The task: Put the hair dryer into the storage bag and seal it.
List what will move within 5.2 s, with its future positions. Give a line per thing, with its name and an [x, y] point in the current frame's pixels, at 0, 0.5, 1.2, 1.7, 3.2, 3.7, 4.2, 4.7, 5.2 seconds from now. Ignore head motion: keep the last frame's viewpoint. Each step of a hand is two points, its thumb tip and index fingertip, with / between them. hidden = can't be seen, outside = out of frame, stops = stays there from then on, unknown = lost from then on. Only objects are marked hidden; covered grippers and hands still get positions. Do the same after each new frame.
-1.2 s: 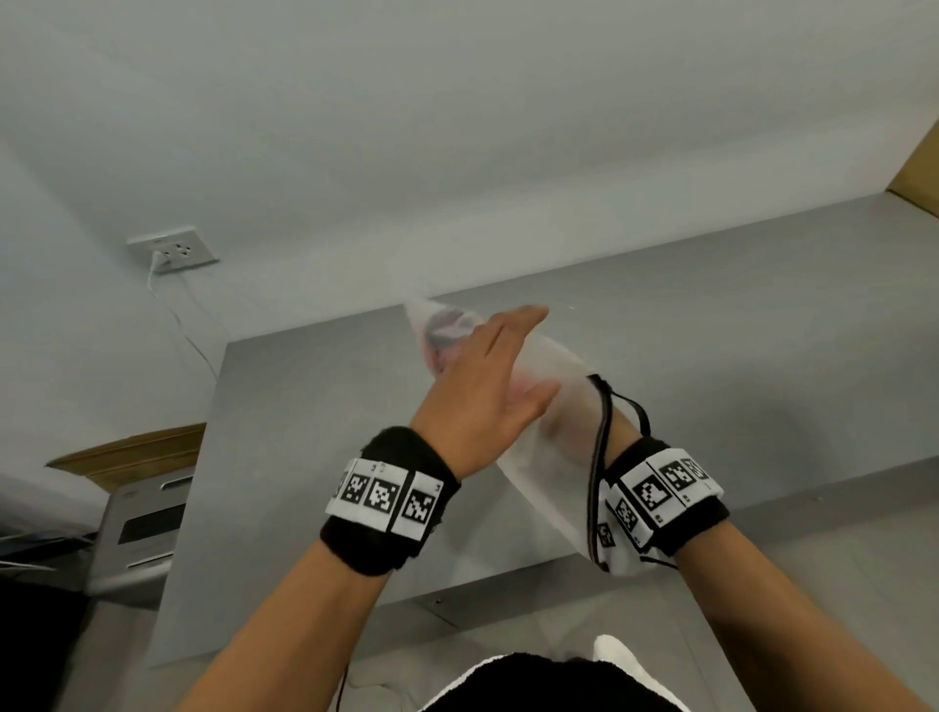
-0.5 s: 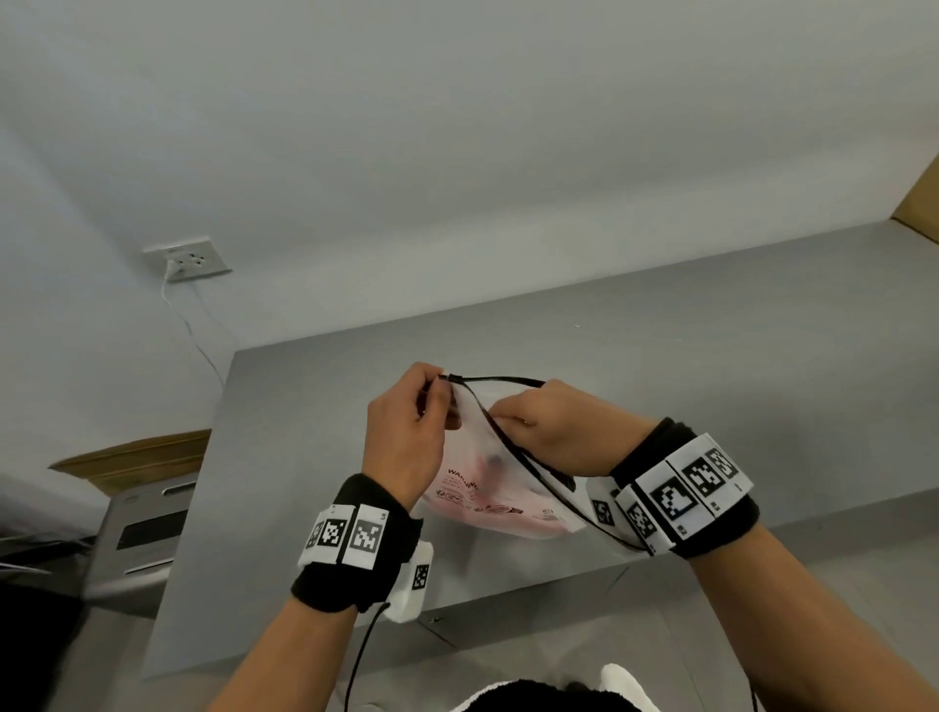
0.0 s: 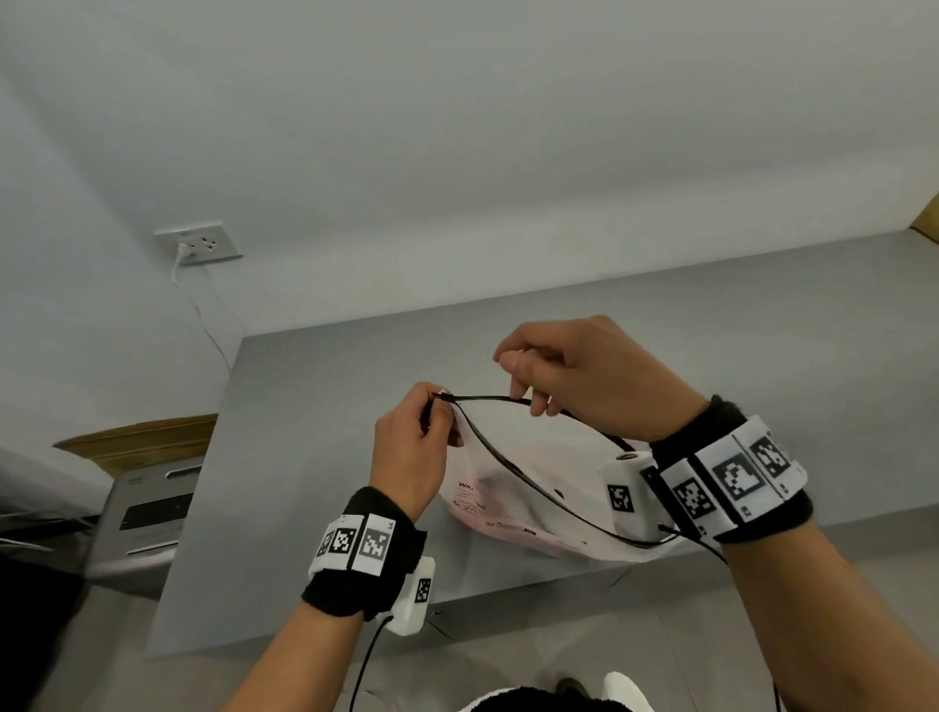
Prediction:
translucent zip storage bag: [546, 484] [524, 473] [507, 438] [510, 441] [495, 440] [516, 465] [536, 502] hidden hidden
pink hair dryer: [503, 514] [493, 506] [489, 469] [499, 477] [493, 474] [495, 490] [482, 489] hidden hidden
left hand: [437, 399]/[454, 408] [415, 386]/[429, 397] [404, 370]/[420, 372] [434, 358]/[446, 367] [404, 349]/[424, 363] [423, 412]/[444, 406] [468, 490]/[481, 483] unknown
right hand: [510, 356]/[500, 373] [537, 419]/[536, 378] [607, 383]/[612, 399] [457, 365]/[459, 358] [500, 448]/[506, 379] [548, 406]/[540, 416] [615, 479]/[615, 488] unknown

